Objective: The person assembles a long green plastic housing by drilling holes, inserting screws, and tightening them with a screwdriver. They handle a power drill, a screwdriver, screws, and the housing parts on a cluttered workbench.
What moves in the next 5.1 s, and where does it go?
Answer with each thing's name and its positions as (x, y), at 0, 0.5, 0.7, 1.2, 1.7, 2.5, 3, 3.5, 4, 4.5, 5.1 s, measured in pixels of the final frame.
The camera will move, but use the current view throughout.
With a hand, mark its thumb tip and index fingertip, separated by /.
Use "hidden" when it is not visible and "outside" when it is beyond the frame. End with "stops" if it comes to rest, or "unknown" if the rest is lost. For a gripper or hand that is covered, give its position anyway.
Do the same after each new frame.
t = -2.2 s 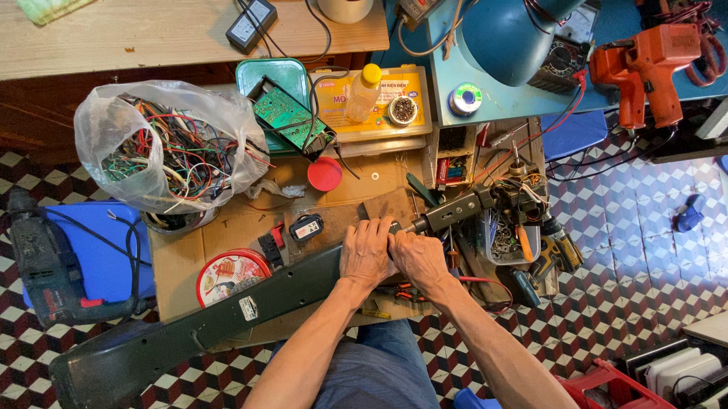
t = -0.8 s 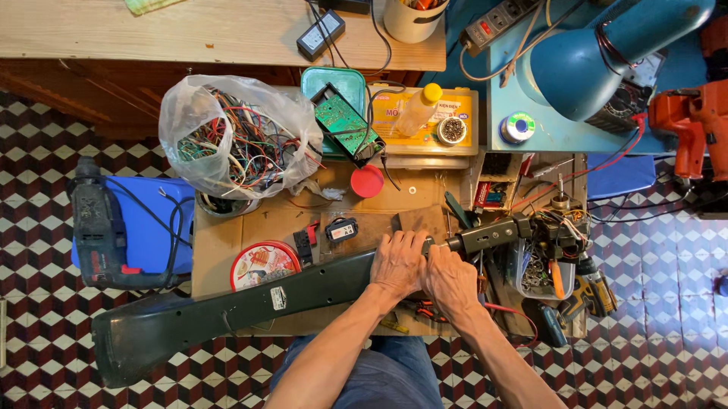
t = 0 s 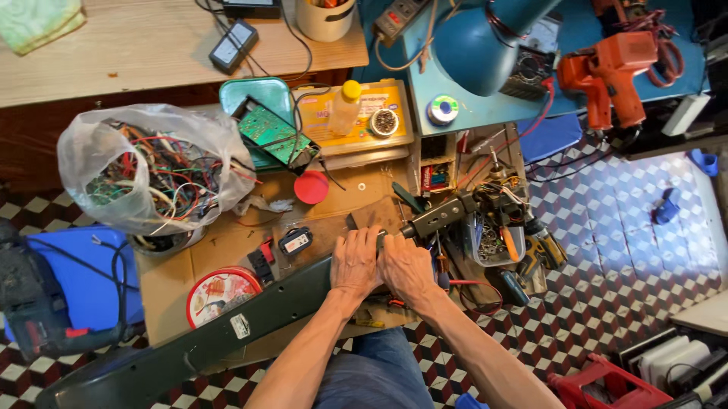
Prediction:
left hand: (383, 258)/(378, 232) (377, 252)/(379, 228) (379, 257)/(379, 229) (379, 251)/(379, 229) (380, 252)/(379, 228) (381, 251)/(379, 231) (385, 257)/(378, 238) (374, 255)/(375, 236) (372, 257)/(373, 237) (386, 252)/(377, 234) (388, 276)/(383, 232)
right hand: (383, 252)/(393, 253) (387, 257)/(392, 253) (385, 253)/(391, 249) (379, 247)/(387, 258) (377, 250)/(386, 257) (379, 247)/(387, 259) (385, 254)/(393, 252) (387, 256)/(395, 254) (386, 258)/(394, 255) (402, 255)/(405, 255) (398, 277)/(393, 251)

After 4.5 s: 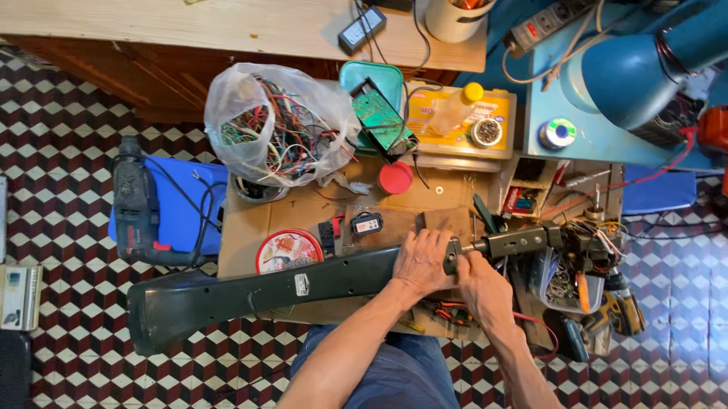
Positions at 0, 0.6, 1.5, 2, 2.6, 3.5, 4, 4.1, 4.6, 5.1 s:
left hand: (451, 256)/(449, 235) (447, 280)/(455, 235) (317, 209)/(314, 200) (350, 181)/(342, 169) (342, 210)/(342, 209) (318, 219)/(315, 210) (328, 206)/(327, 202) (327, 204)/(324, 200) (360, 256)/(359, 246) (414, 305)/(409, 293)
right hand: (467, 264)/(469, 265) (456, 284)/(457, 257) (453, 289)/(468, 268) (456, 341)/(475, 323) (454, 332)/(466, 313) (389, 270)/(385, 264) (451, 307)/(453, 296) (465, 309)/(466, 297) (488, 299)/(499, 281) (481, 269)/(476, 263)

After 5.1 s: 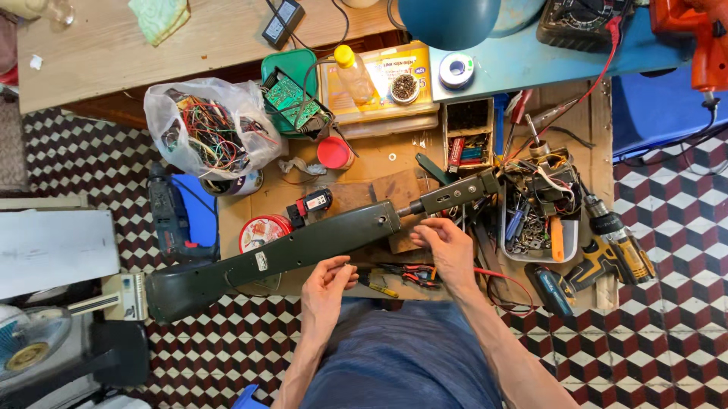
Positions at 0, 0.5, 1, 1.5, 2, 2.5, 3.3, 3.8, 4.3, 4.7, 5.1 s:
small metal screw: hidden hidden hidden hidden hidden hidden hidden hidden (320, 173) (357, 168) (369, 172)
left hand: (345, 269)/(347, 259) (362, 265)/(361, 259) (347, 256)/(353, 243) (345, 249)/(342, 230) (330, 247)/(333, 239) (315, 242)/(317, 230) (268, 205)/(265, 203) (266, 198)/(264, 198) (315, 181)/(316, 175) (351, 172)/(355, 165) (361, 175)/(370, 171)
right hand: (423, 228)/(422, 224) (408, 219)/(407, 218) (401, 220)/(400, 219) (404, 220)/(401, 218) (405, 221)/(403, 220) (410, 226)/(409, 225) (426, 234)/(426, 233) (422, 238)/(422, 237) (418, 239)/(416, 237) (414, 239)/(414, 239) (412, 238)/(412, 237)

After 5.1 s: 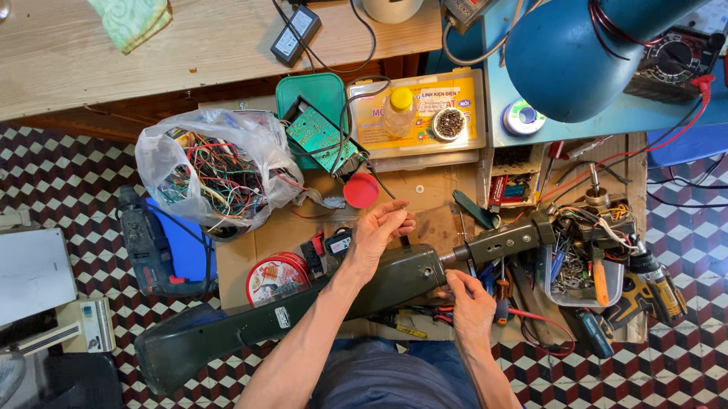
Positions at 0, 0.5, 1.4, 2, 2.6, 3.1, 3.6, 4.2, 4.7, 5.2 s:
small metal screw: (407, 208) (412, 215) (404, 225) (402, 224) hidden hidden hidden (438, 253) (453, 249) hidden
left hand: (401, 213)/(406, 204) (407, 218)/(410, 209) (399, 228)/(400, 221) (399, 227)/(399, 219) (403, 201)/(402, 196) (412, 193)/(409, 181) (403, 215)/(404, 207) (435, 258)/(438, 218) (441, 288)/(429, 232) (447, 278)/(435, 238)
right hand: (452, 275)/(448, 271) (452, 275)/(448, 270) (453, 283)/(446, 266) (458, 277)/(450, 262) (459, 282)/(453, 265) (459, 284)/(452, 267) (463, 279)/(456, 265) (444, 262)/(445, 247) (458, 244)/(458, 241) (449, 241)/(447, 239)

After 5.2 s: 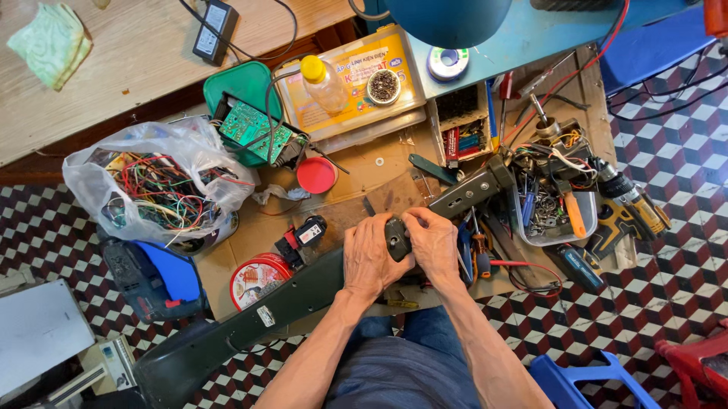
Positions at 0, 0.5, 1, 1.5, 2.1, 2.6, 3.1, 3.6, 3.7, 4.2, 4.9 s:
right hand: (406, 214)/(406, 214) (405, 218)/(403, 217) (403, 218)/(403, 218) (403, 223)/(400, 217) (404, 228)/(399, 217) (403, 218)/(400, 220) (398, 216)/(401, 224) (413, 224)/(400, 222) (412, 222)/(399, 222) (484, 279)/(473, 272) (485, 259)/(492, 248)

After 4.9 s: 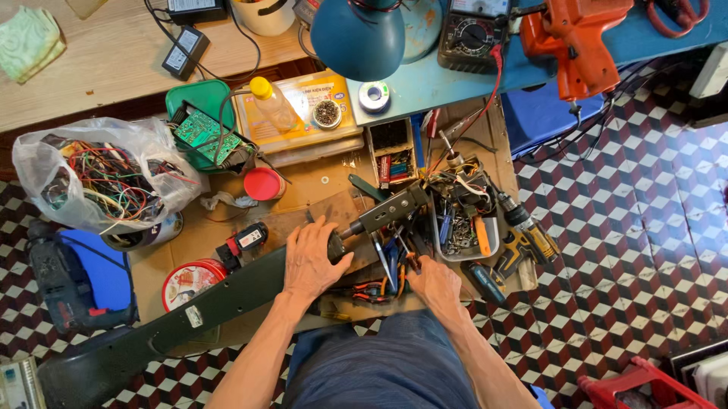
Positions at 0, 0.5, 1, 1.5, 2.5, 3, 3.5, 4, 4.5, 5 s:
orange and dark-handled screwdriver: (411, 259) (433, 225) (397, 197) (398, 197) (395, 198) (392, 198) (393, 199) (393, 200) (407, 212) (405, 230)
left hand: (348, 254)/(332, 224) (334, 230)/(335, 226) (340, 235)/(335, 222) (341, 229)/(333, 221) (344, 234)/(333, 222) (352, 252)/(330, 219) (345, 257)/(332, 220) (343, 254)/(332, 221) (350, 256)/(331, 221) (351, 254)/(330, 220)
right hand: (412, 270)/(421, 262) (451, 230)/(453, 219) (409, 178)/(416, 173) (409, 178)/(417, 175) (407, 181)/(409, 178) (400, 183)/(402, 177) (401, 185)/(406, 185) (399, 182)/(406, 187) (422, 199)/(424, 207) (422, 217)/(424, 223)

